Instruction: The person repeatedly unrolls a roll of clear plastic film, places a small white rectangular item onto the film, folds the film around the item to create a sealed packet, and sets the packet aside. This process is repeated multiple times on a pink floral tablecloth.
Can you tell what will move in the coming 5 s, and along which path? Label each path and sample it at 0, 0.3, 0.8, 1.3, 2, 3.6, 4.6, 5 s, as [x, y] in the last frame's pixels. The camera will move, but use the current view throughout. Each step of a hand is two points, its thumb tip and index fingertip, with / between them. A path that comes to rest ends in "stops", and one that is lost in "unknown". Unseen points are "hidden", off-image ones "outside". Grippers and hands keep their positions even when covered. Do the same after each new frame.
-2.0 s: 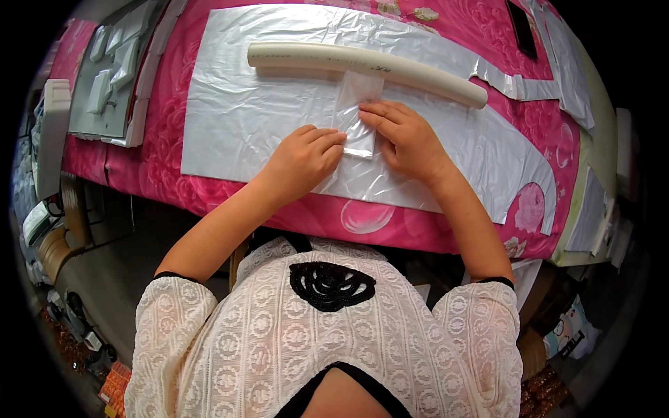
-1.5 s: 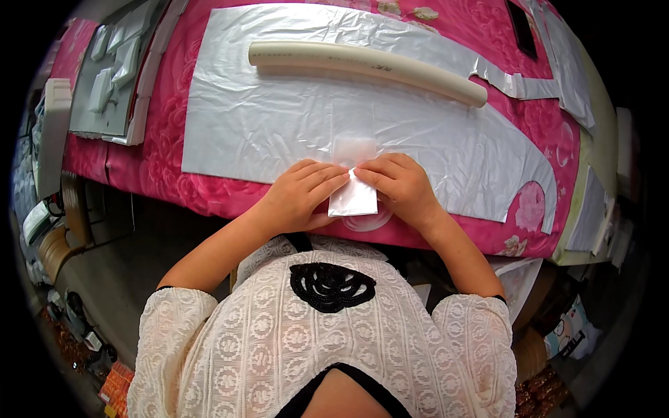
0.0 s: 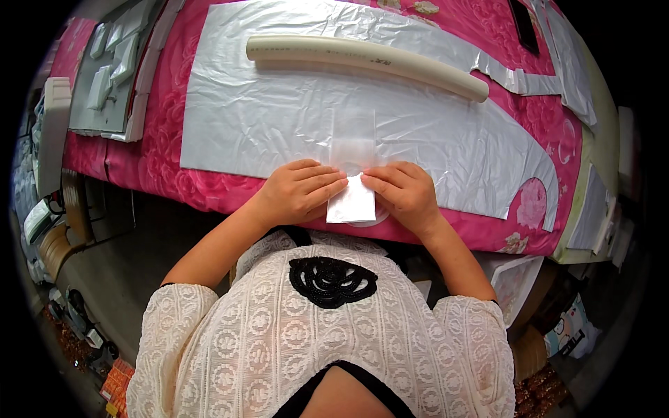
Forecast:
cream plastic pipe: [371, 56] [371, 56] [371, 56] [371, 56] [371, 56] [379, 127] [461, 149] [441, 145]
thin white plastic apron: [352, 182] [350, 146] [356, 137] [358, 142] [285, 179] outside stops
thin white plastic apron: [324, 113] [324, 113] [324, 113] [324, 113] [324, 113] [324, 113] [514, 156] [381, 115]
left hand: [329, 194]/[345, 180] [336, 168]/[330, 128] [353, 165]/[354, 114] [379, 189]/[357, 115] [274, 222]/[285, 222] [381, 171]/[378, 106] [450, 185]/[459, 139] [305, 105]/[306, 110]
right hand: [375, 189]/[367, 178] [372, 158]/[371, 157] [371, 143]/[378, 161] [373, 165]/[386, 164] [265, 204]/[261, 163] [396, 172]/[401, 139] [498, 170]/[506, 169] [405, 225]/[437, 209]

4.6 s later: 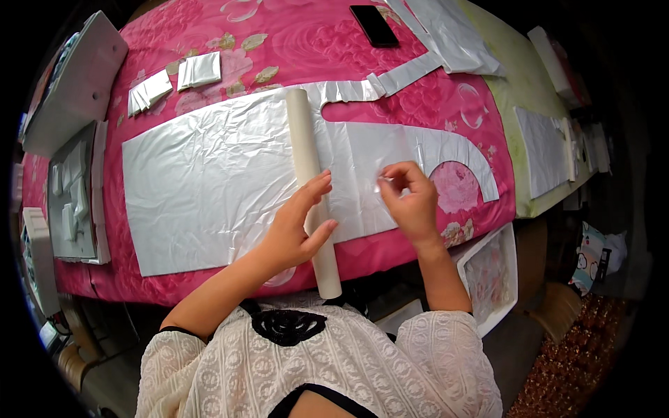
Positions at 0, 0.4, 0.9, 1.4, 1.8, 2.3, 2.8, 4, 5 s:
cream plastic pipe: [314, 190] [305, 193] [325, 192] [325, 193] [316, 191] [317, 193] [317, 193] [317, 193] [190, 229]
thin white plastic apron: [303, 186] [259, 190] [241, 187] [234, 183] [231, 182] [239, 175] [229, 179] [218, 190] [157, 221]
left hand: [332, 222]/[325, 177] [203, 205]/[208, 208] [155, 212]/[159, 205] [305, 206]/[303, 169] [304, 208]/[298, 170] [306, 211]/[300, 171] [310, 210]/[302, 171] [205, 217]/[188, 186] [157, 291]/[140, 258]
right hand: [381, 182]/[388, 177] [308, 272]/[332, 247] [332, 277]/[351, 273] [333, 282]/[352, 277] [311, 121]/[309, 134] [448, 59]/[434, 45] [218, 151]/[236, 75] [491, 91]/[458, 86] [208, 255]/[187, 228]

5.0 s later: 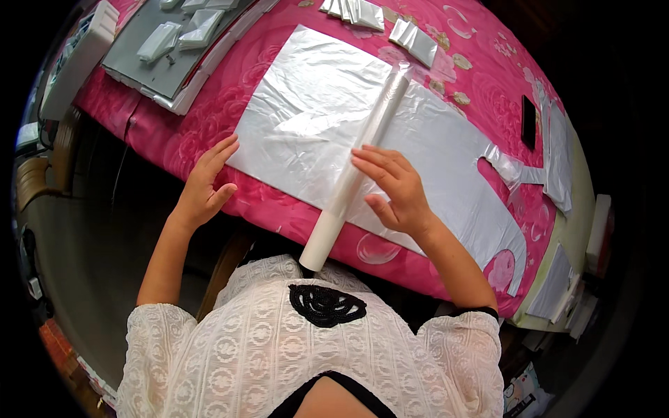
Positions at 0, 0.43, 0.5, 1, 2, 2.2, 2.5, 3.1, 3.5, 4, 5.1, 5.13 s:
cream plastic pipe: [358, 167] [299, 140] [286, 136] [284, 133] [360, 157] [356, 160] [335, 185] [317, 201] [280, 239] [388, 179] [428, 180] [415, 192]
thin white plastic apron: [324, 131] [302, 120] [294, 115] [295, 109] [374, 141] [370, 147] [355, 167] [348, 177] [426, 154] [393, 146] [382, 160] [385, 153]
left hand: [243, 191]/[239, 141] [262, 221]/[245, 175] [263, 217]/[241, 173] [242, 224]/[273, 202] [328, 233]/[342, 211] [312, 180]/[334, 200] [301, 217]/[301, 232] [285, 247]/[286, 245] [235, 267]/[245, 262] [353, 210]/[380, 185] [353, 262]/[370, 219] [354, 263]/[370, 221]
right hand: [359, 203]/[353, 163] [275, 143]/[263, 107] [259, 129]/[249, 95] [287, 79]/[302, 67] [377, 111]/[380, 98] [370, 117]/[377, 110] [405, 105]/[408, 105] [394, 128]/[394, 133] [479, 123]/[477, 126] [430, 108]/[429, 111] [441, 201]/[445, 173] [423, 213]/[422, 183]

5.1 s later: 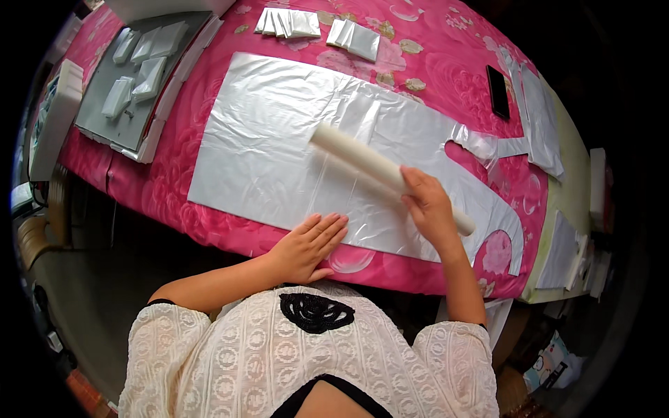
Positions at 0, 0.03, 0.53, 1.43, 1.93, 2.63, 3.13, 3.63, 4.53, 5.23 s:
cream plastic pipe: [393, 178] [381, 194] [373, 99] [367, 111] stops
thin white plastic apron: [343, 167] [345, 159] [336, 170] [336, 189] [348, 155] [349, 155] [340, 193] [340, 174] [341, 160] [303, 167]
left hand: [333, 273]/[342, 228] [334, 274]/[342, 230] [325, 275]/[342, 243] [309, 213]/[333, 192] [335, 211]/[339, 169] [322, 191]/[327, 185] [317, 218]/[328, 185] [331, 179]/[328, 136] [285, 245]/[294, 233] [252, 240]/[252, 215]
right hand: [412, 196]/[410, 167] [395, 212]/[386, 183] [379, 106]/[368, 81] [349, 209]/[340, 194] [351, 179]/[358, 174] [363, 180]/[354, 161] [353, 208]/[351, 200] [351, 177]/[355, 193] [314, 182]/[326, 145] [315, 171]/[318, 163]

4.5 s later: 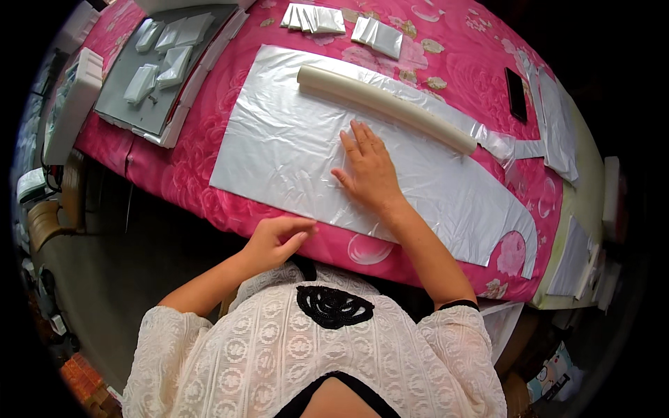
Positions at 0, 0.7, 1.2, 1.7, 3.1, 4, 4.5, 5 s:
cream plastic pipe: [389, 106] [389, 106] [389, 106] [391, 176] [432, 205] stops
thin white plastic apron: [362, 152] [325, 157] [394, 44] stops
thin white plastic apron: [350, 157] [350, 157] [350, 157] [350, 157] [380, 169] [374, 154] [379, 148] [403, 149]
left hand: [303, 234]/[313, 222] [271, 227]/[272, 202] [287, 222]/[291, 194] [387, 222]/[394, 169] [311, 144]/[311, 146] [413, 209]/[429, 179] [409, 215]/[420, 179] [411, 218]/[422, 181]
right hand: [334, 173]/[347, 137] [336, 162]/[339, 153] [398, 50]/[419, 43] [397, 229]/[408, 201] [408, 265]/[430, 261] [398, 275]/[412, 277] [450, 132]/[437, 144] [582, 154]/[576, 137]

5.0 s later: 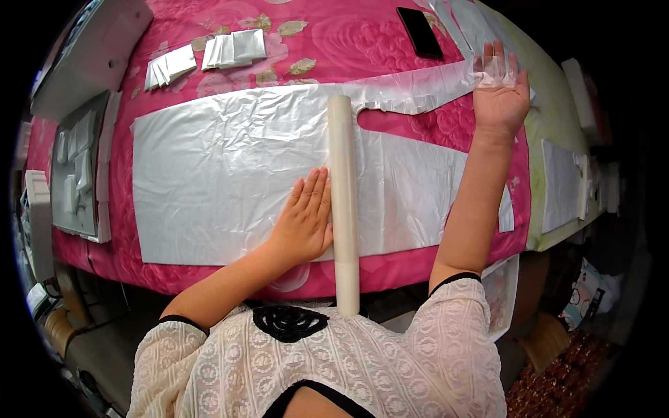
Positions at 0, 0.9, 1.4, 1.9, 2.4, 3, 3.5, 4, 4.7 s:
cream plastic pipe: [344, 204] [350, 202] [254, 202] [190, 210] [164, 219] [221, 226] [228, 259] [224, 302] [265, 200]
thin white plastic apron: [256, 172] [263, 173] [215, 179] [204, 181] [179, 183] [241, 190] [244, 217] [330, 142] [285, 158]
left hand: [330, 223]/[327, 180] [323, 225]/[321, 173] [169, 256]/[162, 223] [168, 290]/[154, 265] [169, 306]/[176, 276] [209, 280]/[218, 281] [219, 306]/[221, 301] [202, 339]/[212, 332] [262, 285]/[264, 235]
right hand: [522, 66]/[507, 49] [340, 209]/[335, 179] [212, 303]/[192, 278] [176, 212]/[154, 189] [125, 178]/[148, 142] [201, 149]/[221, 129] [243, 157]/[252, 163] [361, 77]/[362, 79] [284, 98]/[286, 99]

